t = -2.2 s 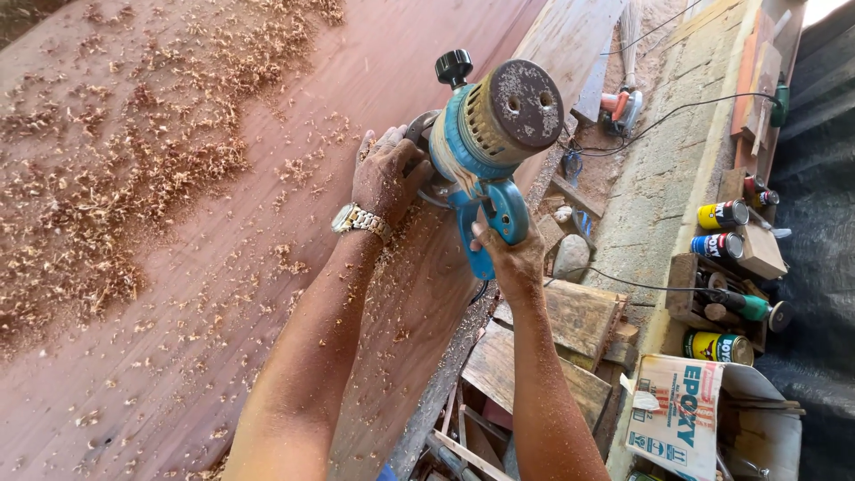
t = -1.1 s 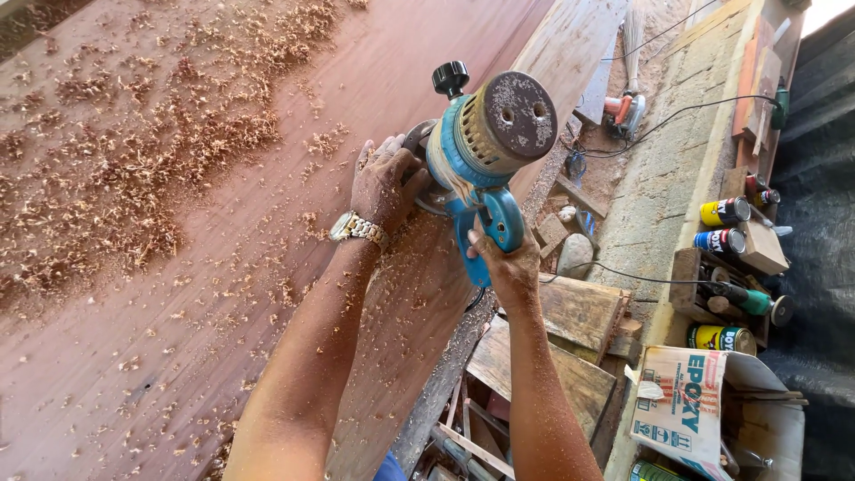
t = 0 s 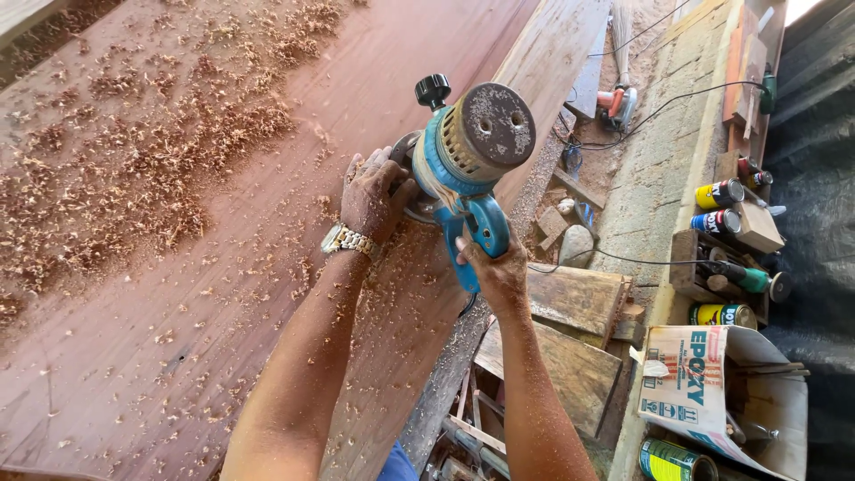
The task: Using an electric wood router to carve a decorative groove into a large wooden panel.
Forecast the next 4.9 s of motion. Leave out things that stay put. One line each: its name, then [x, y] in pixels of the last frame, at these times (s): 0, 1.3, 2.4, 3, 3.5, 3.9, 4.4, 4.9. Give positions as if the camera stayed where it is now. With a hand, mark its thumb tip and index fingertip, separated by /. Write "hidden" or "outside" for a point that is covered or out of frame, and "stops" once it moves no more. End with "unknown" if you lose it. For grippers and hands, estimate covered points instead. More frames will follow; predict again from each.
blue electric wood router: [462, 159] [447, 174] [437, 199] [435, 202] stops
left hand: [413, 184]/[402, 174] [401, 197]/[390, 187] [393, 217]/[381, 210] [391, 221]/[379, 211] stops
right hand: [462, 241]/[477, 217] [448, 252]/[463, 224] [439, 275]/[460, 239] stops

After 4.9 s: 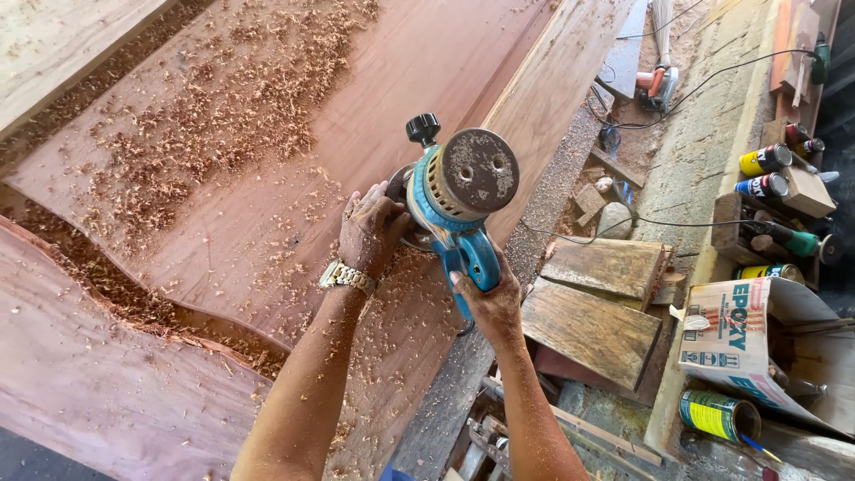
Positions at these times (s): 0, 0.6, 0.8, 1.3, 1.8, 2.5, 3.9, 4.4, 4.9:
blue electric wood router: [452, 198] [447, 199] [445, 201] [443, 204] [442, 205] [441, 204] [419, 210] [415, 210] [409, 211]
left hand: [408, 216]/[397, 209] [404, 220]/[394, 210] [403, 221]/[394, 212] [401, 222]/[391, 215] [402, 225]/[391, 217] [398, 224]/[387, 216] [377, 232]/[365, 223] [371, 232]/[360, 223] [366, 235]/[355, 226]
right hand: [454, 272]/[477, 233] [451, 274]/[474, 235] [449, 275]/[473, 236] [446, 278]/[472, 238] [446, 280]/[471, 239] [445, 280]/[470, 240] [428, 290]/[452, 246] [426, 291]/[448, 246] [422, 291]/[444, 244]

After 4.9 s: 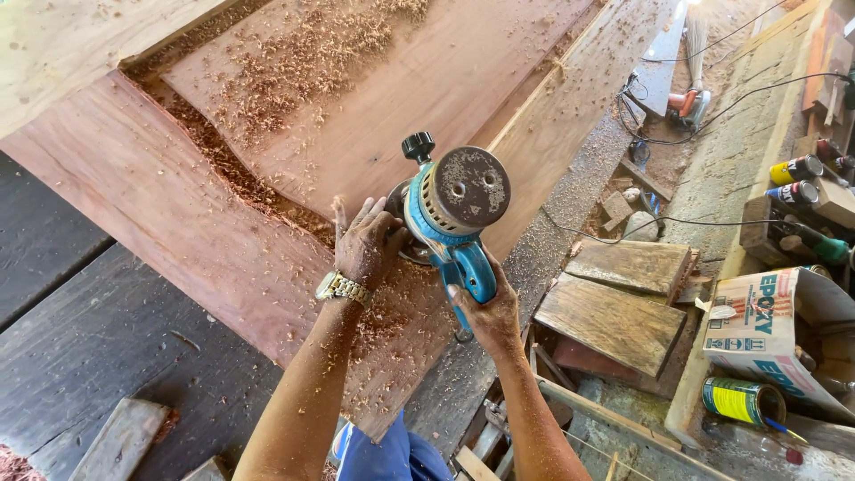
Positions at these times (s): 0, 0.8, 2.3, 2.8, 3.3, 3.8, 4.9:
blue electric wood router: [446, 211] [404, 223] [378, 245] [372, 248] [364, 249] [356, 243] [353, 245]
left hand: [404, 231]/[394, 222] [365, 245]/[355, 238] [347, 277]/[336, 268] [338, 280]/[327, 274] [328, 282]/[319, 276] [321, 276]/[311, 268] [311, 276]/[302, 271]
right hand: [451, 285]/[476, 245] [417, 299]/[439, 255] [402, 315]/[419, 268] [398, 317]/[409, 269] [390, 317]/[402, 267] [387, 310]/[395, 261] [388, 315]/[397, 268]

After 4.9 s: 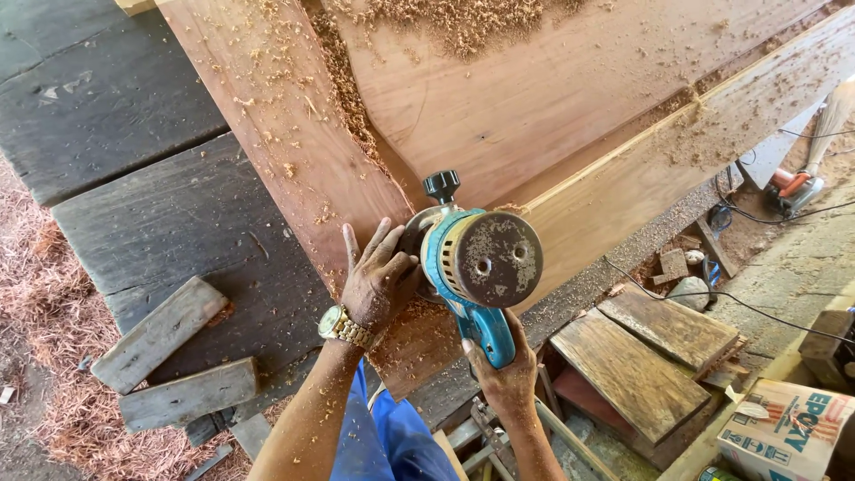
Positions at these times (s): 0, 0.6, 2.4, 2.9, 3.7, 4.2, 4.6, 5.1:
blue electric wood router: [469, 263] [469, 256] [560, 213] [585, 245] [509, 235] [500, 230] [497, 232] [491, 228]
left hand: [418, 270]/[412, 260] [416, 265]/[413, 255] [438, 361]/[421, 328] unknown
right hand: [468, 342]/[495, 304] [467, 336]/[493, 299] [565, 309]/[596, 276] [580, 330]/[617, 301] [514, 313]/[542, 281] [506, 310]/[519, 288] [503, 311]/[512, 295] [498, 313]/[508, 296]

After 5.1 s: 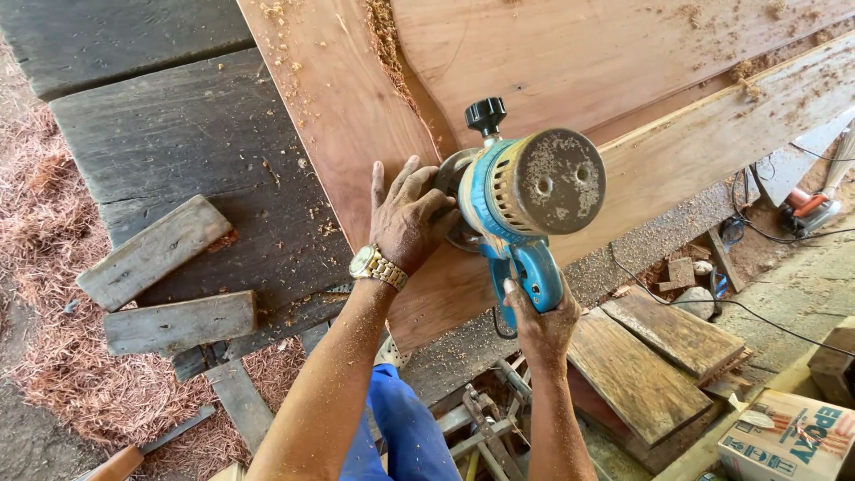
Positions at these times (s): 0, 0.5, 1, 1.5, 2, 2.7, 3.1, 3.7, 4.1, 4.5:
blue electric wood router: [513, 195] [515, 200] [515, 203] [527, 188] [529, 179] [533, 143] [531, 129] [532, 119] [529, 109] [526, 102]
left hand: [455, 216]/[448, 206] [452, 215]/[447, 207] [457, 211]/[452, 202] [467, 205]/[459, 196] [467, 200]/[458, 194] [467, 173]/[459, 167] [466, 163]/[457, 155] [467, 154]/[458, 144] [464, 147]/[456, 139] [462, 142]/[453, 131]
right hand: [512, 282]/[523, 266] [510, 284]/[523, 266] [512, 284]/[536, 253] [529, 273]/[544, 243] [535, 257]/[546, 230] [541, 224]/[549, 201] [539, 213]/[547, 189] [540, 203]/[549, 179] [537, 195]/[546, 173] [536, 190]/[544, 167]

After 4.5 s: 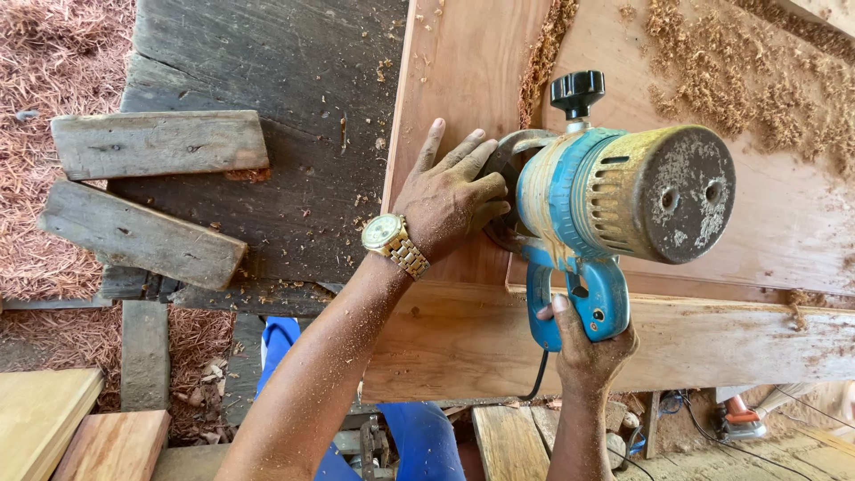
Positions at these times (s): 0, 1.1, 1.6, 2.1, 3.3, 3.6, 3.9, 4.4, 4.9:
blue electric wood router: [590, 198] [590, 179] [600, 167] [601, 153] [606, 137] [610, 135] [614, 134] [624, 127] [630, 122]
left hand: [503, 208]/[498, 192] [501, 190]/[496, 177] [508, 178]/[503, 164] [511, 165]/[503, 150] [515, 147]/[510, 139] [518, 144]/[513, 135] [521, 142]/[518, 132] [527, 138]/[523, 126] [533, 133]/[528, 121]
right hand: [561, 295]/[579, 274] [559, 279]/[580, 256] [566, 268]/[585, 248] [567, 256]/[591, 230] [569, 241]/[585, 222] [570, 242]/[584, 228] [573, 240]/[590, 223] [579, 235]/[596, 217] [583, 232]/[605, 211]

